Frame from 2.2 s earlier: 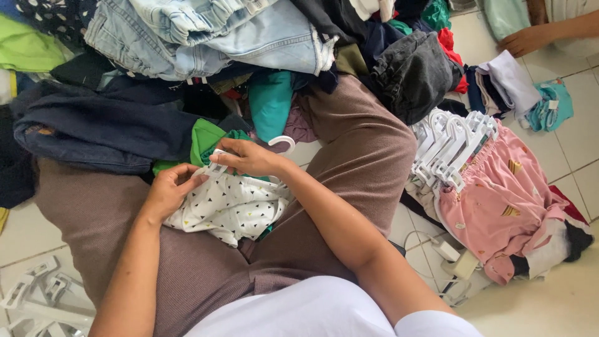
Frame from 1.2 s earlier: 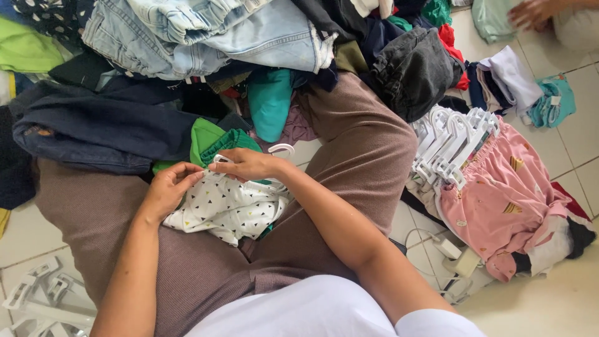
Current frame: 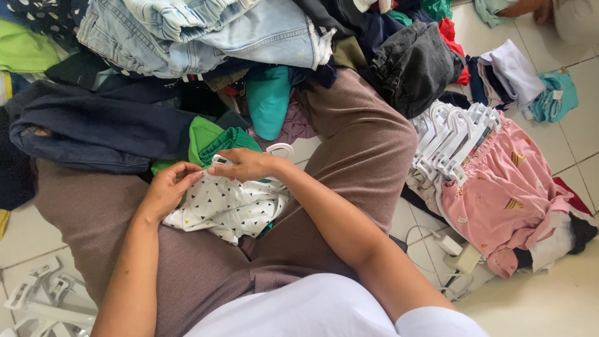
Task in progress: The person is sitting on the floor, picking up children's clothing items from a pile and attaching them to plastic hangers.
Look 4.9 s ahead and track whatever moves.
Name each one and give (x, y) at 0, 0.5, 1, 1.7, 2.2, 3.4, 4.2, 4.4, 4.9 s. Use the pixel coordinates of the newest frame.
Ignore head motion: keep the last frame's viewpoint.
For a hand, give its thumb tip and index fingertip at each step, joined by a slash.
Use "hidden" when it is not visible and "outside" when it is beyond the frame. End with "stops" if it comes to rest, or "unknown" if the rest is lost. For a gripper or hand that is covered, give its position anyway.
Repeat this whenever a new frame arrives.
white shorts with small triangle print: (227, 206) (227, 205) (227, 204) (226, 206) (222, 212) (227, 209) (196, 193) (192, 190) (200, 174)
white plastic clip hanger: (253, 172) (251, 170) (249, 169) (246, 175) (242, 173) (238, 172) (189, 127) (167, 128) (169, 114)
left hand: (201, 176)/(202, 170) (200, 173)/(201, 168) (200, 172)/(199, 169) (195, 169)/(194, 167) (195, 169)/(194, 167) (214, 179)/(207, 166) (146, 150)/(158, 156) (127, 149)/(143, 155) (126, 156)/(144, 143)
right hand: (212, 173)/(225, 178) (213, 158)/(224, 171) (205, 160)/(228, 178) (202, 151)/(219, 168) (206, 153)/(209, 168) (200, 159)/(208, 169) (199, 169)/(189, 151) (202, 148)/(194, 135) (235, 121)/(237, 126)

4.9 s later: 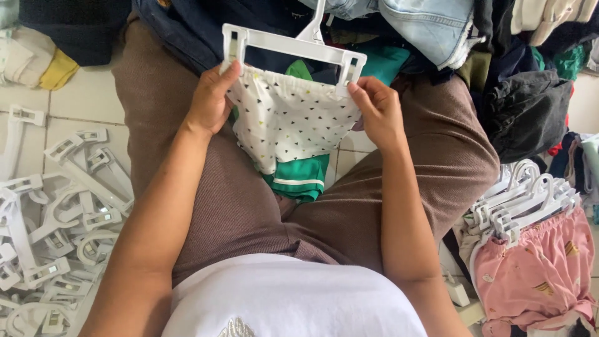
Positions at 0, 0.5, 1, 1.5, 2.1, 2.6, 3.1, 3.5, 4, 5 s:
white shorts with small triangle print: (290, 120) (285, 143) (287, 128) (287, 168) stops
white plastic clip hanger: (296, 48) (323, 119) (306, 72) (300, 102) (319, 134) (317, 139) stops
left hand: (235, 68)/(252, 64) (276, 95)/(283, 104) (240, 67)/(255, 79) (264, 113)/(265, 119) (281, 133)/(287, 130) (277, 131)/(274, 116) (272, 124)/(272, 120) (272, 121)/(274, 119) (271, 119)/(272, 119) (271, 128)/(272, 120)
right hand: (353, 86)/(349, 92) (362, 76)/(374, 62) (336, 134)/(327, 118) (353, 122)/(366, 122) (297, 118)/(302, 122) (296, 116)/(302, 139) (296, 115)/(294, 133) (291, 117)/(293, 139) (294, 109)/(300, 140) (291, 113)/(297, 136)

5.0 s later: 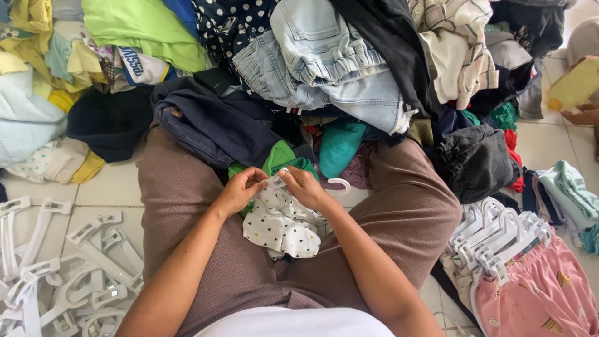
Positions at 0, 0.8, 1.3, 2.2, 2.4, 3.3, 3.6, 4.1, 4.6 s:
white shorts with small triangle print: (282, 221) (281, 220) (281, 219) (281, 220) (280, 219) (280, 219) (280, 221) (281, 218) (279, 202)
white plastic clip hanger: (305, 193) (304, 193) (303, 188) (306, 189) (304, 190) (303, 188) (301, 190) (288, 167) (273, 147)
left hand: (268, 186)/(267, 179) (261, 181)/(264, 179) (259, 176)/(263, 175) (264, 182)/(265, 179) (264, 181)/(265, 178) (259, 176)/(259, 175) (263, 183)/(266, 173) (265, 175)/(264, 173) (236, 154)/(239, 163)
right hand: (280, 171)/(289, 189) (279, 175)/(284, 190) (280, 168)/(283, 183) (282, 172)/(286, 183) (277, 176)/(281, 186) (279, 169)/(282, 182) (275, 176)/(281, 187) (283, 171)/(286, 155) (305, 153)/(311, 147)

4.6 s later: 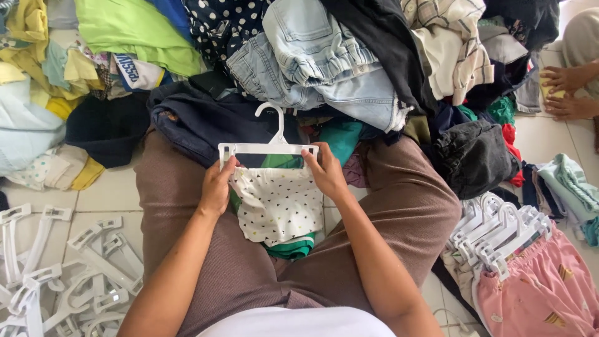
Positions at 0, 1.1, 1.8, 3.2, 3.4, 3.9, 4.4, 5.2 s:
white shorts with small triangle print: (278, 203) (283, 193) stops
white plastic clip hanger: (271, 148) (282, 136) stops
left hand: (234, 156)/(237, 165) (238, 160)/(239, 153) (240, 166)/(235, 158) stops

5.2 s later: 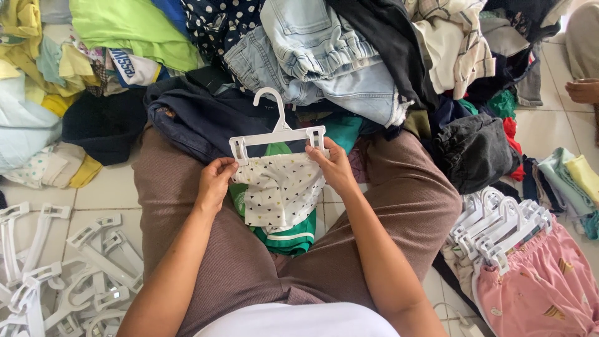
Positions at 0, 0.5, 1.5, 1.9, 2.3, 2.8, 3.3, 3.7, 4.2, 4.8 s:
white shorts with small triangle print: (281, 191) (281, 191) (282, 210) (280, 205) (281, 206) (282, 206) (280, 209) (285, 188) (275, 195) (268, 215)
white plastic clip hanger: (279, 135) (277, 136) (255, 186) (252, 185) (253, 184) (252, 184) (256, 180) (283, 138) (279, 150) (276, 148)
left hand: (237, 165)/(234, 161) (238, 166)/(235, 162) (280, 178)/(284, 166) (272, 174)/(276, 166) (269, 173)/(277, 164) (270, 172)/(276, 166) (277, 173)/(278, 156) (245, 152)/(246, 144) (234, 152)/(246, 160) (230, 151)/(243, 158)
right hand: (303, 148)/(308, 148) (302, 149)/(306, 149) (289, 190)/(295, 182) (300, 178)/(296, 174) (297, 180)/(293, 176) (295, 176)/(291, 174) (285, 182)/(283, 177) (325, 139)/(319, 145) (303, 196)/(299, 180) (259, 243)/(253, 225)

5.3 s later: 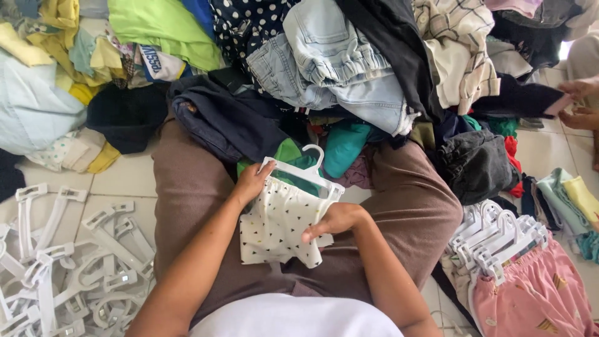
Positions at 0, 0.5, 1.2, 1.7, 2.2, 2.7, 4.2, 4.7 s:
white shorts with small triangle print: (281, 223) (286, 214) (286, 219) (284, 212) (286, 213) (287, 217) (289, 202) (312, 212)
white plastic clip hanger: (304, 175) (301, 172) (311, 194) (315, 185) (315, 186) (313, 194) (293, 148) (335, 146)
left hand: (277, 165)/(273, 173) (277, 158)/(281, 165) (289, 180)/(290, 181) (281, 177)/(282, 171) (275, 175)/(276, 170) (276, 192)/(275, 183) (259, 163)/(259, 161) (307, 238)/(291, 228)
right hand: (305, 238)/(305, 229) (314, 185)/(310, 194) (292, 173)/(293, 184) (297, 158)/(295, 177) (295, 161)/(296, 180) (289, 175)/(295, 187) (316, 155)/(322, 149) (381, 143)/(379, 140)

